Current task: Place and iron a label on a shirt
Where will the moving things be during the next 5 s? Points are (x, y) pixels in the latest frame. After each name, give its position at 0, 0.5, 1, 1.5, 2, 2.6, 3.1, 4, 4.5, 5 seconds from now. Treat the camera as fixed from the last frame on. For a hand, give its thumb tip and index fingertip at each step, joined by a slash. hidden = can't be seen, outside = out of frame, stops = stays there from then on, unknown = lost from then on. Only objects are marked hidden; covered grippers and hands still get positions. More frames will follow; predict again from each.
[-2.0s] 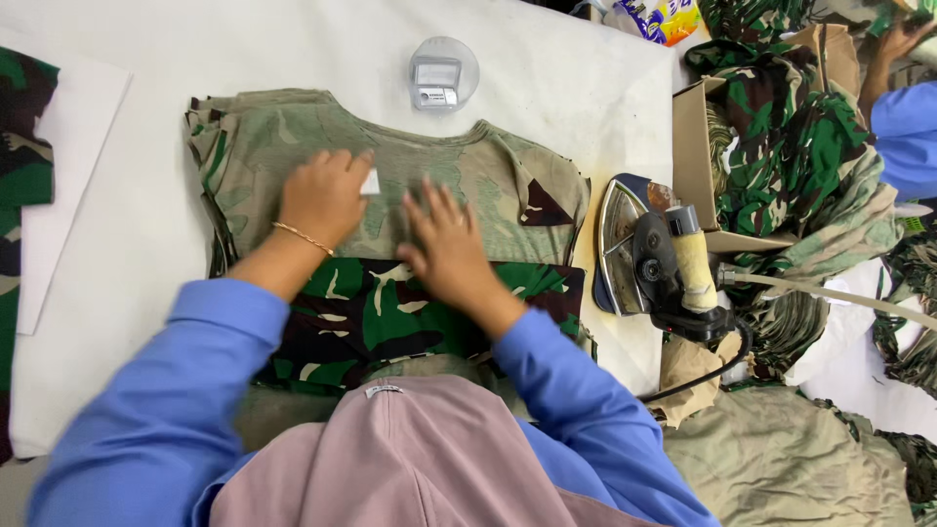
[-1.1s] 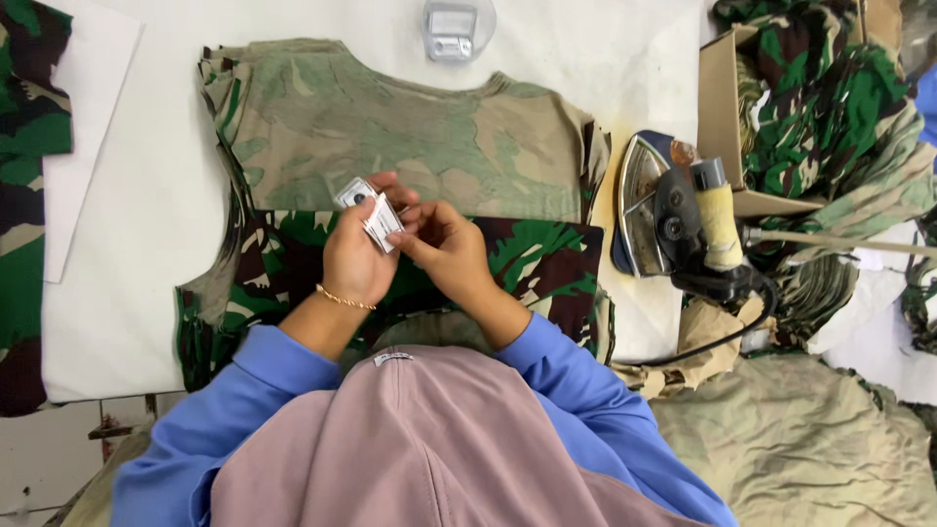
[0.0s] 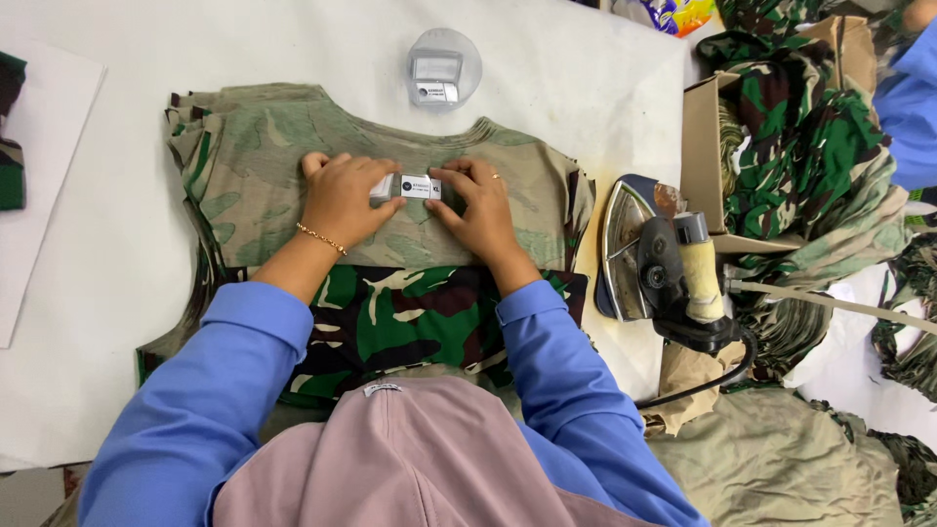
steam iron: (665, 265) (665, 265) (667, 263) (540, 227) (527, 222) (672, 263) stops
stack of white labels: (382, 187) (383, 187) (185, 221) (116, 324) (176, 350) (290, 347) (349, 367) (290, 188) (269, 124) (266, 97)
camouflage shirt panel: (410, 315) (410, 315) (410, 315) (410, 315) (410, 315) (410, 315) (385, 307) (405, 226) (398, 201) (398, 201)
left hand: (397, 204)/(398, 170) (395, 201)/(397, 173) (251, 221)/(225, 190) (171, 305)/(156, 285) (205, 328)/(220, 317) (311, 332)/(317, 329) (372, 368)/(364, 347) (302, 203)/(279, 196) (271, 132)/(261, 138) (267, 109)/(255, 116)
right hand: (426, 204)/(430, 172) (424, 203)/(430, 173) (671, 232)/(709, 229) (509, 206)/(538, 156) (495, 189)/(515, 189) (577, 260)/(604, 231) (390, 323)/(403, 321) (506, 206)/(517, 206) (512, 147)/(518, 150) (517, 140)/(526, 143)

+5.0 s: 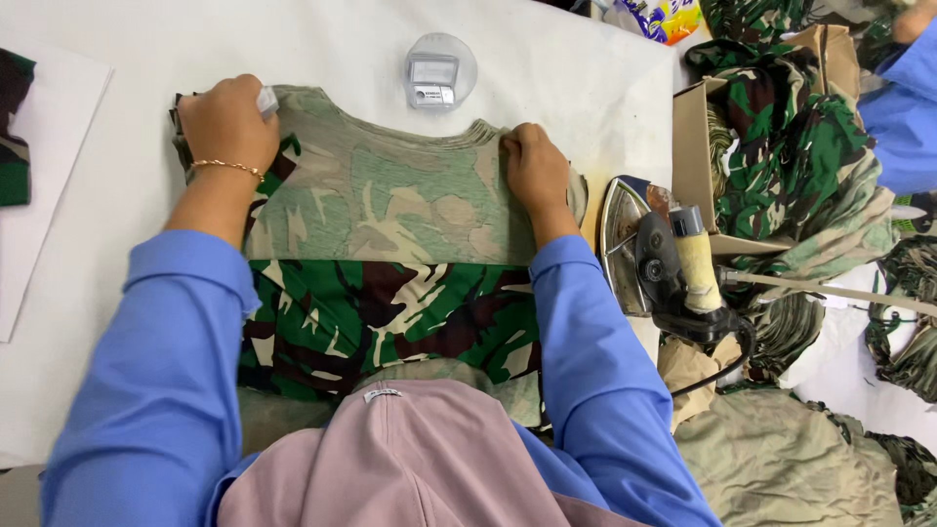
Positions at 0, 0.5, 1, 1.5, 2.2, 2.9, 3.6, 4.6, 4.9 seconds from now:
stack of white labels: (266, 100) (389, 139) (401, 180) (315, 145) (195, 57) (363, 328) (370, 317) (319, 232) (374, 184)
white size label: hidden hidden hidden hidden hidden (386, 326) (391, 323) (454, 209) (420, 184)
left hand: (267, 111)/(255, 117) (385, 146)/(383, 139) (401, 154)/(391, 162) (333, 169)/(297, 130) (211, 65)/(190, 48) (367, 333)/(395, 291) (385, 333)/(399, 291) (352, 246)/(343, 235) (393, 199)/(380, 183)
right hand: (510, 141)/(520, 144) (429, 161)/(435, 155) (417, 175)/(407, 163) (399, 218)/(386, 174) (495, 186)/(514, 143) (385, 332)/(399, 317) (398, 340)/(401, 350) (465, 213)/(460, 197) (425, 185)/(427, 168)

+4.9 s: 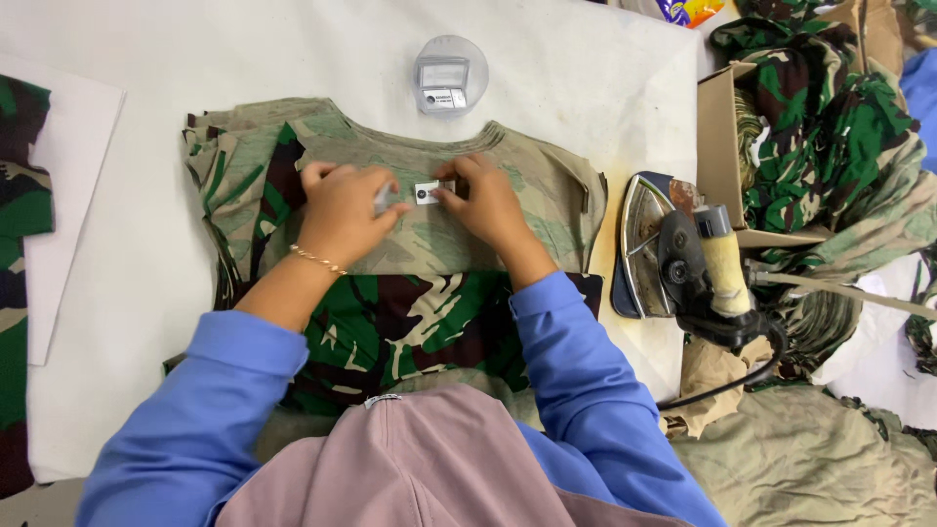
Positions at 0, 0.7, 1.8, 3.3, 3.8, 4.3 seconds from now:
steam iron: (685, 259) (685, 259) (685, 257) (560, 227) (687, 254) hidden
stack of white labels: (385, 196) (396, 195) (131, 208) (259, 300) (260, 199) (267, 389)
left hand: (405, 210)/(391, 195) (404, 206)/(404, 180) (184, 191)/(156, 171) (274, 292)/(273, 277) (237, 191)/(253, 197) (269, 393)/(276, 379)
right hand: (438, 194)/(439, 176) (442, 206)/(448, 180) (682, 229)/(728, 197) (538, 195)/(557, 176) (719, 213)/(739, 220) (490, 178)/(500, 147)

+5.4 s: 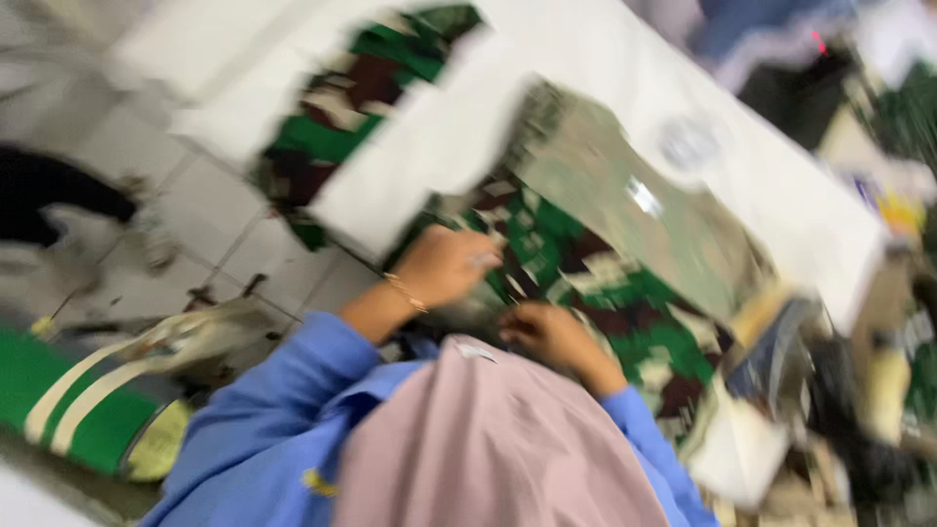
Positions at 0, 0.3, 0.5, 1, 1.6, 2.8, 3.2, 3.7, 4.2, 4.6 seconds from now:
stack of white labels: (482, 261) (493, 261) (507, 234) (503, 202) (566, 152) (559, 156) (580, 151) (603, 196) (582, 139) (571, 216)
camouflage shirt panel: (564, 285) (567, 273) (569, 265) (573, 266) (614, 223) (611, 208) (630, 208) stops
left hand: (494, 262)/(493, 257) (506, 262)/(507, 258) (518, 253)/(507, 231) (535, 219)/(532, 207) (571, 156)/(563, 146) (548, 152)/(550, 145) (575, 142)/(578, 143) (592, 201)/(620, 180) (573, 138)/(569, 138) (574, 232)/(577, 226)
right hand: (503, 333)/(502, 323) (546, 292)/(555, 284) (534, 278)/(547, 278) (608, 324)/(621, 299) (699, 247)/(709, 255) (614, 218)/(633, 185) (612, 220)/(633, 185) (682, 244)/(698, 216) (674, 227)/(690, 206) (607, 257)/(613, 252)

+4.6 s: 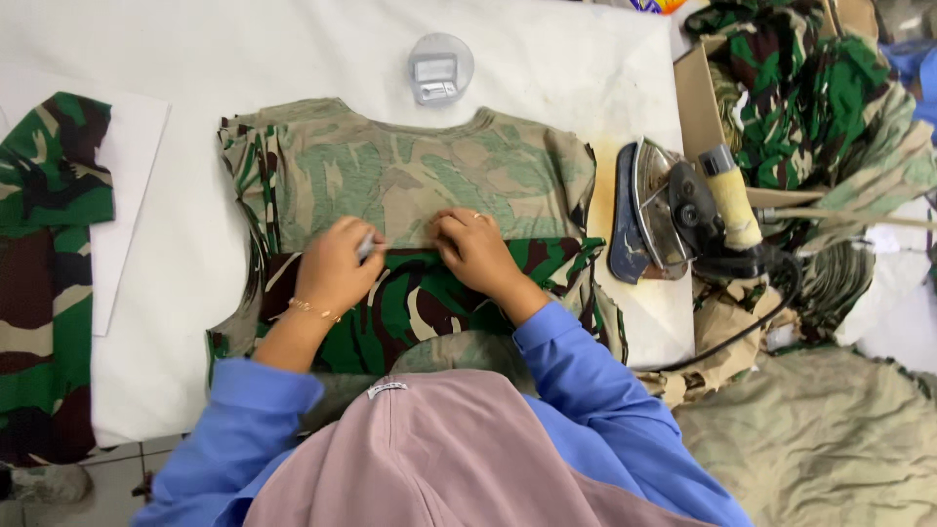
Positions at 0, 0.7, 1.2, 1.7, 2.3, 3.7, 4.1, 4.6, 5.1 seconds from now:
steam iron: (697, 208) (697, 208) (697, 208) (697, 208) (697, 208) (697, 208) (697, 208) (693, 207) (524, 179)
stack of white labels: (366, 243) (376, 310) (369, 291) (372, 296) (349, 228) (405, 182) (371, 173) (220, 278) (246, 323)
white size label: hidden hidden (413, 280) (420, 288) (443, 193) (433, 172) stops
left hand: (382, 256)/(380, 247) (355, 286)/(388, 273) (407, 283)/(402, 278) (406, 287)/(413, 288) (377, 252)/(379, 238) (414, 188)/(411, 165) (387, 182)/(379, 152) (239, 276)/(256, 253) (270, 312)/(274, 306)
right hand: (433, 251)/(434, 243) (396, 317)/(399, 319) (416, 290)/(420, 255) (421, 288)/(423, 288) (437, 200)/(438, 180) (445, 185)/(441, 161) (525, 168)/(532, 144) (693, 169)/(716, 164) (496, 160)/(523, 131)

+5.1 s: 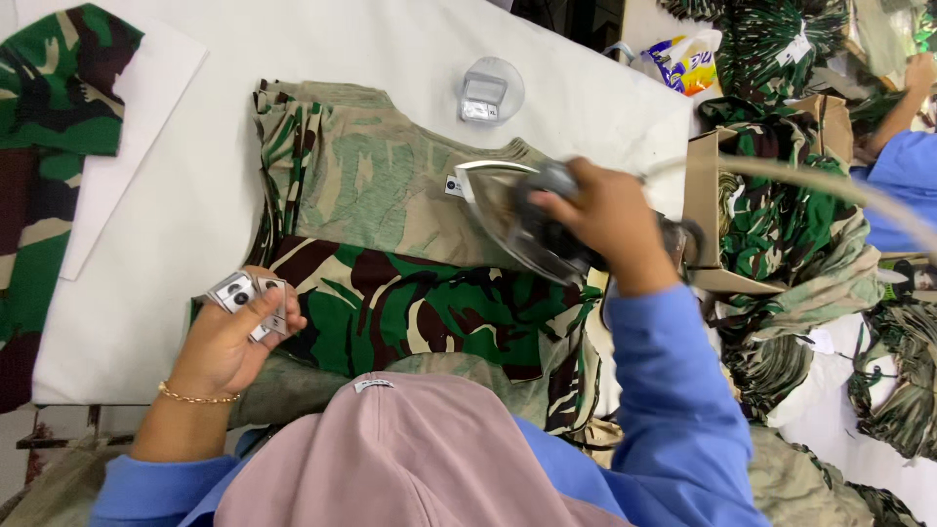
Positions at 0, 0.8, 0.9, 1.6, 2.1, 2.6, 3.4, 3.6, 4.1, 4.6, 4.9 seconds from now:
steam iron: (553, 220) (659, 270) (677, 278) stops
stack of white labels: (246, 300) (265, 319) (276, 325) (331, 358) (361, 341) (350, 355) (312, 311) (337, 187) (349, 193) (349, 185) (352, 106)
camouflage shirt panel: (413, 305) (413, 305) (413, 305) (414, 285) (414, 279) (408, 287) (430, 297) (439, 232) (441, 250) (439, 239) (441, 212)
left hand: (274, 294)/(278, 288) (313, 322)/(306, 318) (324, 322)/(308, 325) (348, 354)/(340, 354) (357, 344)/(362, 331) (367, 370)/(364, 348) (312, 319)/(320, 300) (330, 201)/(339, 189) (346, 208)/(342, 187) (357, 198)/(346, 180) (348, 116)/(346, 113)
right hand: (540, 198)/(568, 176) (659, 209)/(683, 215) (664, 235)/(693, 243) (370, 340)/(383, 330) (391, 316)/(397, 322) (397, 344)/(398, 333) (565, 344)/(553, 324) (570, 262)/(564, 245) (599, 307)/(588, 299) (544, 227)/(554, 226) (575, 176)/(576, 175)

